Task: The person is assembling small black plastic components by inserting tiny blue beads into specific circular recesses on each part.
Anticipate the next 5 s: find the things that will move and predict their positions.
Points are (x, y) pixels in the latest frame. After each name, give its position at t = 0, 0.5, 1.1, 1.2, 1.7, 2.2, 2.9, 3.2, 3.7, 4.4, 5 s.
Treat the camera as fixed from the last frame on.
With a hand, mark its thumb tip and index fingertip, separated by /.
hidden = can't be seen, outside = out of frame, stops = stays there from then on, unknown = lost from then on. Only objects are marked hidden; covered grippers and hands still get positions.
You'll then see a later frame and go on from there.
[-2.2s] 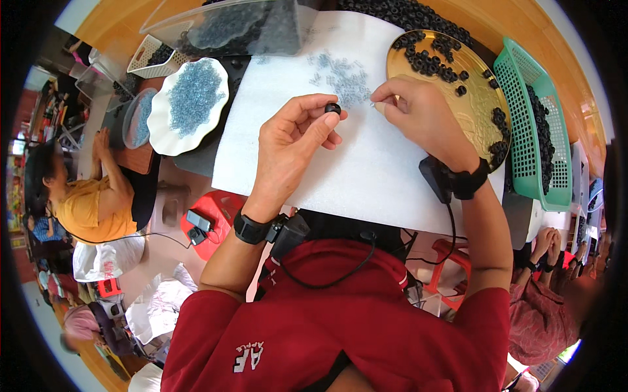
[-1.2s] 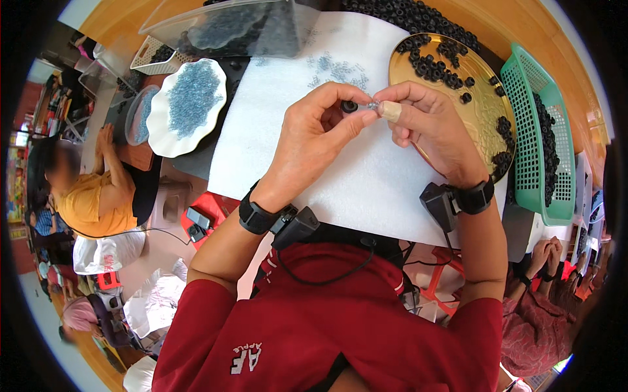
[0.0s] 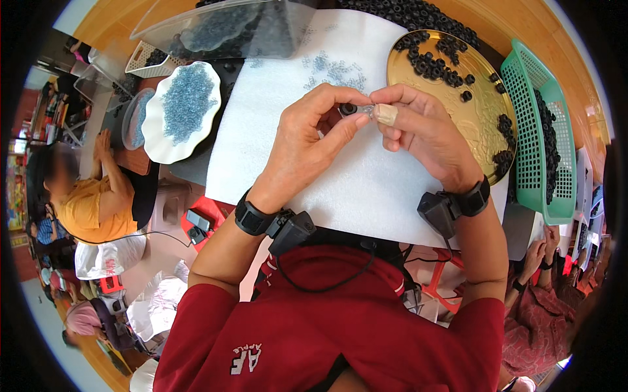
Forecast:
black plastic ring housing: (347, 109) (341, 104) (347, 114) (346, 114) (336, 110) (339, 114) (345, 113) (346, 120) (320, 117) (292, 114) (299, 92)
tiny translucent blue bead: (368, 110) (371, 107) (367, 115) (366, 114) (361, 106) (359, 111) (367, 108) (368, 110) (367, 104) (371, 123) (385, 106)
left hand: (362, 121)/(364, 103) (358, 116)/(360, 99) (357, 121)/(368, 104) (356, 121)/(367, 104) (351, 115)/(355, 103) (357, 120)/(355, 107) (365, 121)/(359, 107) (366, 125)/(363, 119) (364, 130)/(361, 125) (272, 77)/(294, 79) (298, 90)/(310, 68)
right hand: (386, 115)/(370, 100) (388, 108)/(372, 101) (388, 107)/(369, 103) (386, 107)/(368, 103) (379, 104)/(364, 101) (372, 113)/(364, 103) (381, 102)/(370, 105) (383, 106)/(372, 105) (375, 109)/(369, 97) (382, 126)/(368, 120) (398, 110)/(383, 100)

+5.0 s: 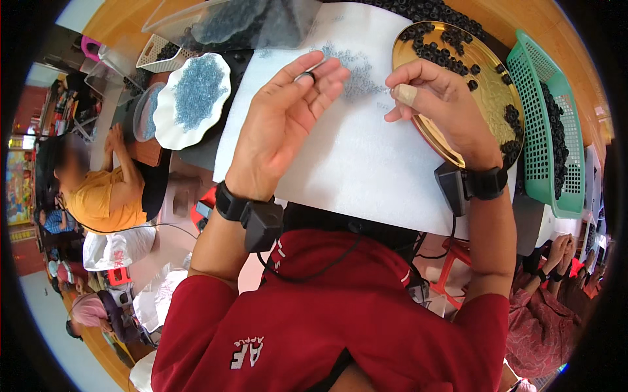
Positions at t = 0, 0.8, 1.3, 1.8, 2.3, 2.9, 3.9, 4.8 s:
black plastic ring housing: (306, 77) (352, 81) (371, 83) (374, 76) (387, 76) (317, 109) (366, 136) (384, 119)
tiny translucent blue bead: (390, 90) (382, 81) (381, 85) (384, 80) (388, 75) (317, 108) (368, 135) (386, 118)
small black plastic cap: (475, 70) (475, 70) (475, 70) (475, 70) (475, 70) (475, 70) (475, 70) (455, 70)
left hand: (305, 75)/(317, 56) (338, 72)/(360, 63) (361, 77)/(379, 56) (363, 72)/(382, 51) (379, 85)/(386, 64) (312, 116)/(321, 102) (363, 145)/(371, 132) (382, 125)/(388, 115)
right hand: (402, 94)/(387, 85) (399, 88)/(387, 73) (392, 90)/(383, 80) (390, 88)/(383, 70) (397, 92)/(399, 52) (474, 51)/(465, 39) (473, 90)/(473, 85) (468, 73)/(462, 67)

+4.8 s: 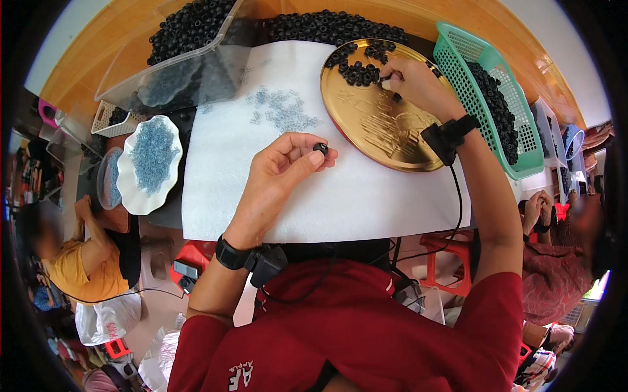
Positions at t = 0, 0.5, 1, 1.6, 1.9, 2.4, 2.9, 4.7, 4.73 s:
black plastic ring housing: (321, 149) (320, 152) (322, 153) (314, 147) (302, 136) (307, 138) (312, 137) stops
tiny translucent blue bead: (322, 147) (321, 151) (323, 152) (316, 146) (303, 134) (308, 136) (314, 135) hidden hidden
small black plastic cap: hidden hidden hidden (382, 71) (340, 108) (323, 109) (322, 123) (325, 139) (324, 139)
small black plastic cap: (383, 81) (381, 100) stops
small black plastic cap: hidden (387, 75) (393, 93) stops
left hand: (320, 154)/(324, 144) (319, 158)/(324, 146) (322, 160)/(326, 148) (313, 155)/(318, 143) (303, 144)/(308, 126) (305, 146)/(310, 126) (310, 145)/(314, 128) (317, 149)/(317, 129) (317, 149)/(317, 129)
right hand: (395, 80)/(388, 76) (400, 72)/(395, 65) (403, 85)/(400, 80) (388, 79)/(382, 73) (347, 116)/(333, 109) (331, 115)/(313, 106) (331, 125)/(319, 116) (334, 145)/(327, 133) (335, 144)/(327, 132)

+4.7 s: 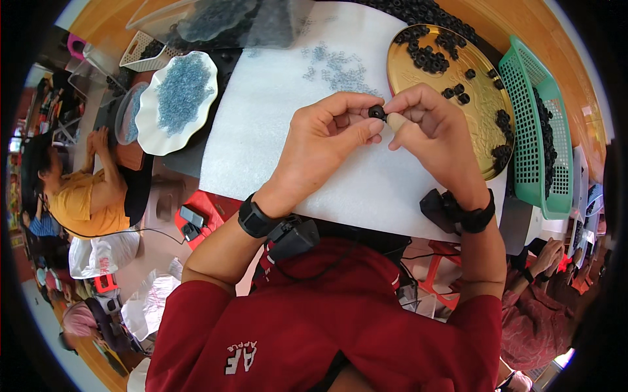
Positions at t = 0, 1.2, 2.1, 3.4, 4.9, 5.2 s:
black plastic ring housing: (377, 114) (379, 116) (394, 136) (391, 137) hidden hidden
small black plastic cap: (386, 117) (390, 118) (407, 140) (404, 141) hidden hidden
left hand: (376, 125)/(381, 103) (379, 129)/(384, 107) (387, 149)/(402, 124) (389, 147)/(404, 123) (413, 78)/(421, 54) (410, 112)/(421, 109)
right hand: (396, 125)/(391, 110) (401, 127)/(394, 110) (414, 145)/(383, 106) (421, 138)/(365, 133) (580, 118)/(574, 96) (548, 64)/(539, 49)

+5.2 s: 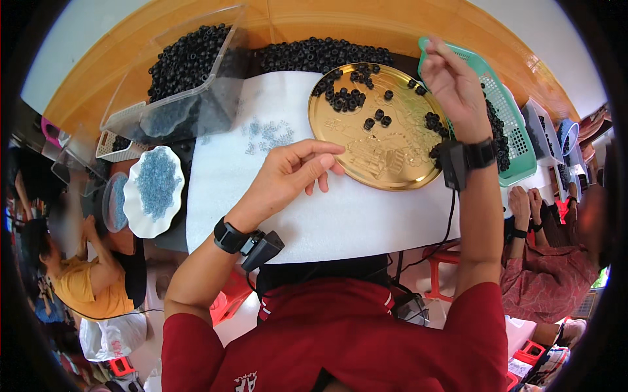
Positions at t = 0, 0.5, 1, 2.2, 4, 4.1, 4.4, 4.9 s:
bunch of black plastic parts: (345, 100) (345, 100) (345, 100) (347, 103) (363, 118) (363, 118) (360, 123) (352, 126)
left hand: (329, 157)/(341, 150) (343, 177)/(357, 172) (348, 181)/(358, 174) (344, 179)/(356, 174) (341, 177)/(352, 171) stops
right hand: (451, 49)/(438, 41) (373, 62)/(372, 62) (365, 77)/(367, 78) (339, 88)/(332, 82) (352, 88)/(344, 81) (351, 85)/(343, 79) (341, 92)/(327, 89) (329, 118)/(323, 106)

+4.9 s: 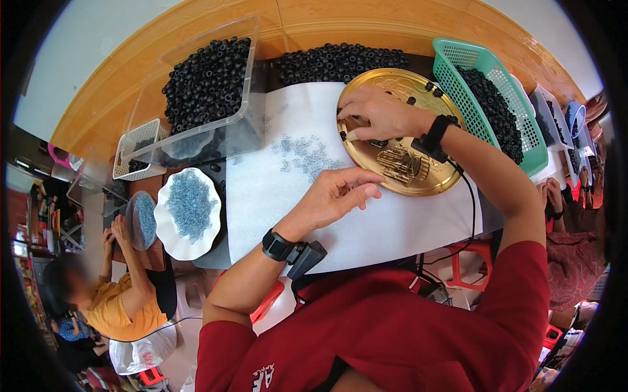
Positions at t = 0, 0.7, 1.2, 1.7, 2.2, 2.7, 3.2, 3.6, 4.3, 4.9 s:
bunch of black plastic parts: (380, 138) (384, 109) (392, 107) (383, 110) (389, 118) stops
round black plastic part: hidden hidden hidden hidden hidden (401, 136) (387, 163) (369, 175) (365, 173) (339, 216)
left hand: (374, 189)/(383, 180) (373, 189)/(381, 180) (373, 188)/(380, 180) (373, 189)/(380, 180) (373, 190)/(380, 182) (369, 189)/(377, 181) (361, 180)/(369, 158) (365, 185)/(373, 168) (363, 184)/(367, 167) (336, 225)/(338, 208)
right hand: (355, 129)/(347, 117) (382, 149)/(374, 142) (355, 138)/(346, 127) (383, 140)/(379, 133) (428, 126)/(419, 120) (409, 141)/(404, 132) (397, 169)/(381, 138) (382, 175)/(363, 149) (376, 167)/(359, 151) (351, 206)/(333, 186)

